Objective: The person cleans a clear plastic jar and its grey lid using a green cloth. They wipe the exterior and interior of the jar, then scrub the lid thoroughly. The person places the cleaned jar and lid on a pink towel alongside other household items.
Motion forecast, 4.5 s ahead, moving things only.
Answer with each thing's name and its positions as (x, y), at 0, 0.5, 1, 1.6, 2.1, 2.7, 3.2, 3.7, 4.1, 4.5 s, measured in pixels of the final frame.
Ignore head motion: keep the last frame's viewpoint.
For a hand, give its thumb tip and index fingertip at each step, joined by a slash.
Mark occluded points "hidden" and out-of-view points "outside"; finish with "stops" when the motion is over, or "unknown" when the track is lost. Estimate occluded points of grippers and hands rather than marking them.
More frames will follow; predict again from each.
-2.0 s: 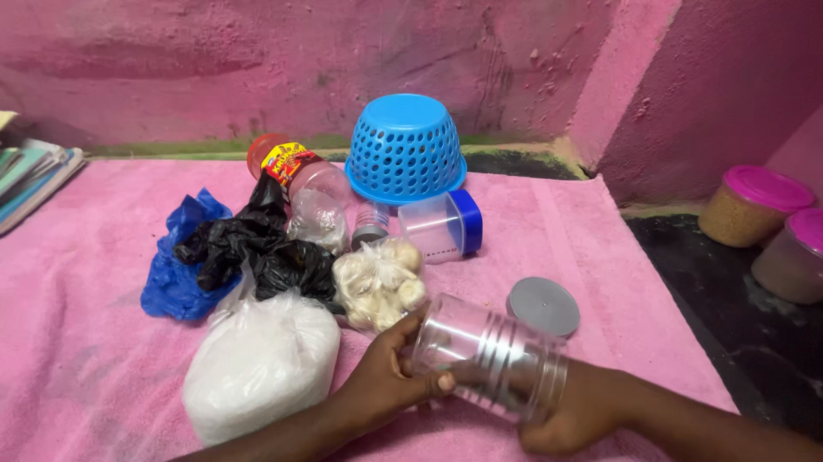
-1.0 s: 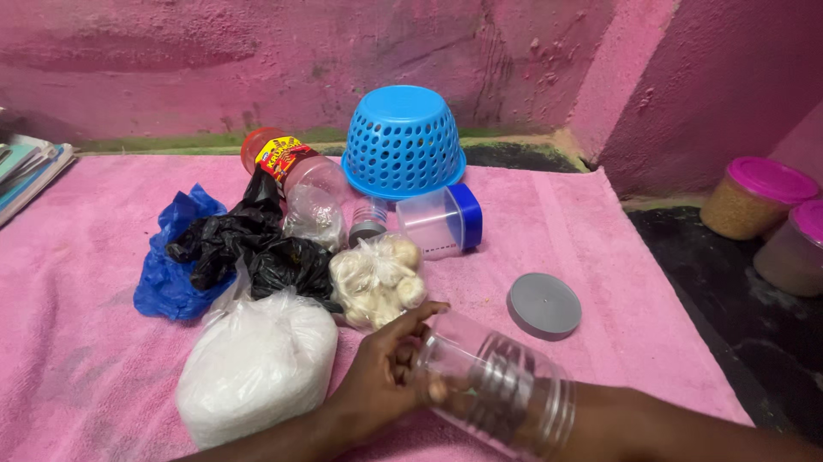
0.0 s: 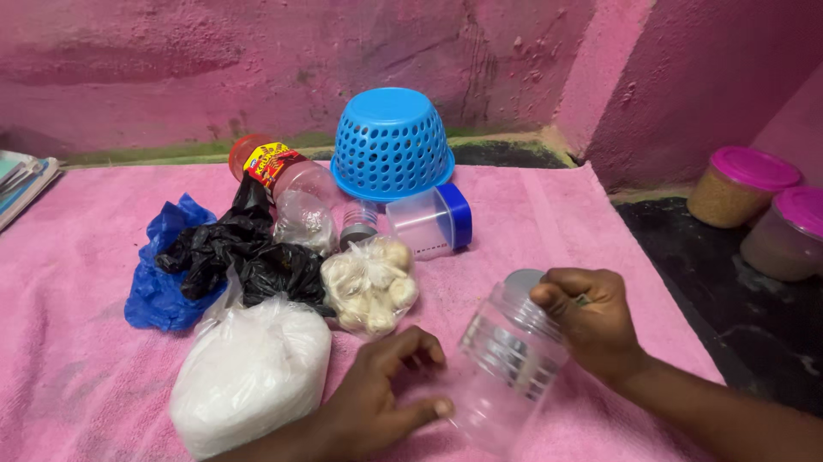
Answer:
clear plastic jar with silver stripes: (505, 363) (497, 397) (456, 322) (463, 339) (464, 346) (450, 347) (452, 340) (447, 346) (474, 338) (457, 322)
green cloth: (576, 303) (555, 300) (433, 386) (442, 387) (481, 287) (443, 341) (474, 286) (430, 323) (484, 288) (456, 348)
left hand: (454, 414)/(438, 368) outside/(446, 320) (442, 396)/(405, 280) (449, 419)/(405, 279) (452, 420)/(402, 282) (451, 422)/(401, 287) (452, 416)/(386, 283) (448, 398)/(430, 307) (449, 390)/(431, 316) (422, 378)/(422, 333)
right hand: (539, 297)/(552, 327) (560, 339)/(560, 302) (496, 461)/(444, 387) (487, 444)/(432, 363) (496, 298)/(479, 251) (473, 396)/(439, 347) (502, 311)/(478, 269) (467, 395)/(445, 322) (496, 306)/(472, 281) (487, 365)/(472, 348)

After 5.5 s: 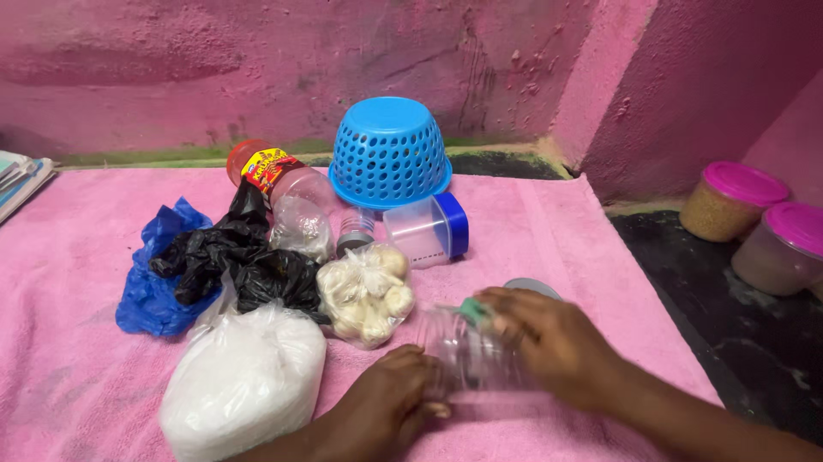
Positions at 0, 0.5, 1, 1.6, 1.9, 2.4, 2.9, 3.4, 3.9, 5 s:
clear plastic jar with silver stripes: (484, 352) (471, 363) (475, 359) (469, 351) (466, 361) (468, 352) (457, 359) (475, 378) (461, 369) (470, 374)
green cloth: (477, 313) (448, 332) (495, 329) (474, 335) (463, 335) (464, 328) (440, 347) (467, 330) (456, 358) (480, 331)
left hand: (445, 420)/(449, 394) (443, 402)/(448, 346) (441, 417)/(450, 346) (445, 405)/(439, 379) (445, 421)/(444, 361) (420, 406)/(443, 388) (441, 391)/(443, 351) (437, 437)/(472, 405) (453, 437)/(452, 408) (448, 450)/(453, 423)
right hand: (493, 312)/(477, 298) (466, 428)/(441, 361) (487, 346)/(467, 307) (493, 379)/(465, 303) (485, 387)/(470, 324) (482, 364)/(462, 301) (462, 412)/(440, 353) (485, 346)/(462, 321) (474, 405)/(442, 332) (493, 331)/(473, 309)

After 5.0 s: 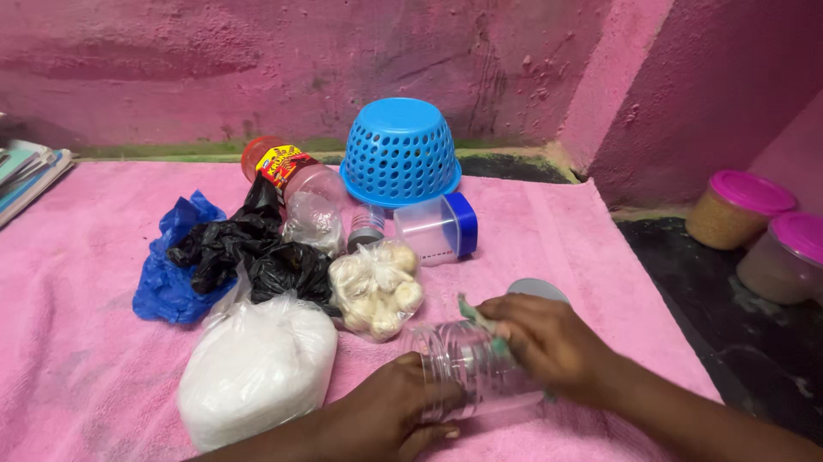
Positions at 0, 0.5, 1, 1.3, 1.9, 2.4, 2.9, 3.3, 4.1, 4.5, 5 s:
green cloth: (489, 329) (482, 351) (463, 383) (482, 383) (474, 380) (488, 365) (488, 348) (503, 351) (504, 350) (503, 353) (465, 363)
left hand: (456, 442)/(462, 417) (440, 434)/(481, 408) (438, 436)/(453, 418) (443, 436)/(473, 413) (449, 441)/(450, 425) (439, 432)/(477, 415) (459, 438)/(482, 391) (464, 430)/(481, 398) (460, 426)/(475, 401) (460, 447)/(484, 414) (461, 433)/(487, 406)
right hand: (502, 329)/(482, 308) (488, 370)/(466, 317) (473, 415)/(463, 380) (470, 423)/(472, 385) (481, 446)/(457, 413) (484, 405)/(469, 341) (483, 371)/(472, 317) (493, 342)/(478, 314) (498, 335)/(474, 317) (490, 362)/(479, 317) (476, 405)/(458, 329)

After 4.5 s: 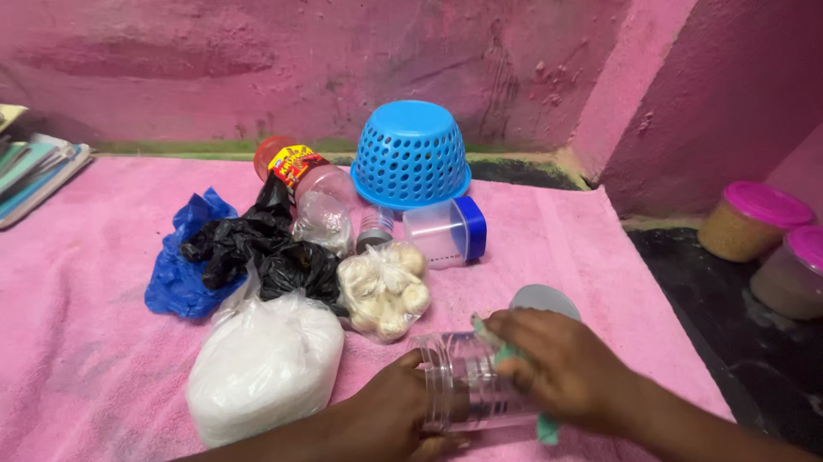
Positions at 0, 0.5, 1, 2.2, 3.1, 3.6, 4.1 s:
clear plastic jar with silver stripes: (481, 381) (474, 373) (471, 369) (477, 363) (469, 352) (475, 356) (466, 343)
green cloth: (509, 359) (471, 368) (479, 369) (517, 375) (468, 355) (526, 351) (487, 357)
left hand: (464, 453)/(489, 420) (466, 439)/(492, 412) (463, 412)/(473, 353) (462, 409)/(474, 371) (455, 383)/(455, 329) (441, 417)/(471, 380) (447, 362)/(455, 350)
right hand: (496, 368)/(486, 323) (481, 411)/(465, 334) (482, 404)/(467, 345) (499, 349)/(477, 315) (481, 425)/(446, 335) (508, 406)/(481, 313) (476, 403)/(461, 314)

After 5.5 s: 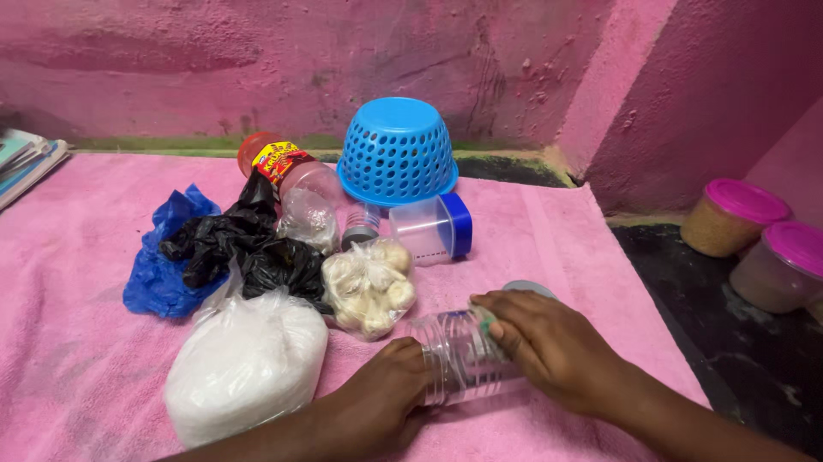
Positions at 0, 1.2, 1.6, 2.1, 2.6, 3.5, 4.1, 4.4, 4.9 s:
clear plastic jar with silver stripes: (471, 355) (466, 344) (461, 343) (463, 336) (457, 340) (480, 343) (466, 339) (466, 340) (465, 349)
green cloth: (487, 325) (470, 331) (487, 316) (493, 312) (469, 360) (508, 295) (493, 322) (461, 327) (473, 331)
left hand: (436, 417)/(462, 386) (428, 381)/(445, 348) (433, 390)/(435, 356) (434, 390)/(437, 373) (434, 361)/(430, 363) (414, 398)/(441, 374) (435, 385)/(426, 373) (436, 381)/(427, 372) (439, 405)/(430, 382)
right hand: (493, 326)/(479, 298) (456, 419)/(437, 337) (485, 328)/(475, 286) (495, 312)/(484, 286) (466, 382)/(456, 313) (500, 294)/(491, 292) (473, 350)/(484, 307) (460, 389)/(441, 334) (465, 384)/(454, 329)

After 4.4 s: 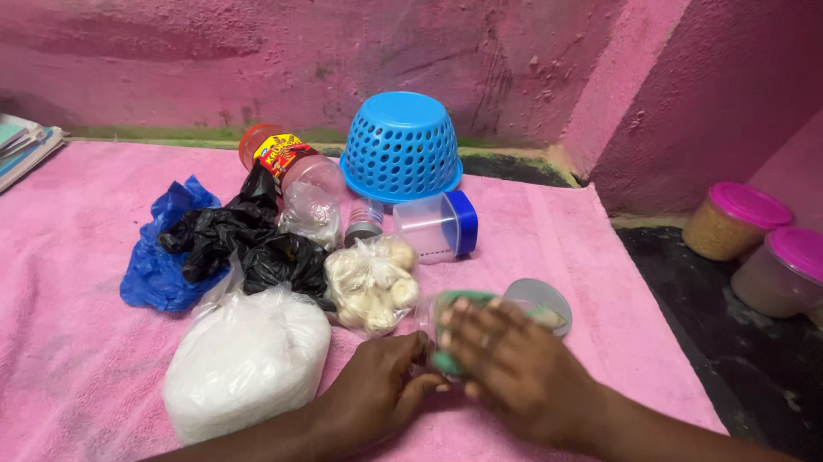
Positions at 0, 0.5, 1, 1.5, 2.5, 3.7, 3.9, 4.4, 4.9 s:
clear plastic jar with silver stripes: (473, 340) (471, 350) (474, 346) (473, 348) (444, 295) (448, 299) (454, 313) (479, 339) (491, 309)
green cloth: (468, 327) (481, 332) (490, 296) (480, 312) (501, 317) (515, 318) (552, 272) (483, 366) (529, 301)
left hand: (441, 382)/(432, 372) (443, 405)/(434, 382) (447, 400)/(429, 385) (427, 349)/(432, 332) (419, 350)/(409, 332) (414, 371)/(433, 344) (412, 386)/(444, 360) (421, 409)/(451, 393) (446, 398)/(424, 290)
right hand: (467, 390)/(448, 334) (472, 385)/(461, 329) (506, 309)/(495, 264) (489, 332)/(468, 297) (527, 285)/(495, 278) (509, 317)/(492, 283) (555, 268)/(544, 236) (476, 436)/(483, 409) (540, 304)/(529, 291)

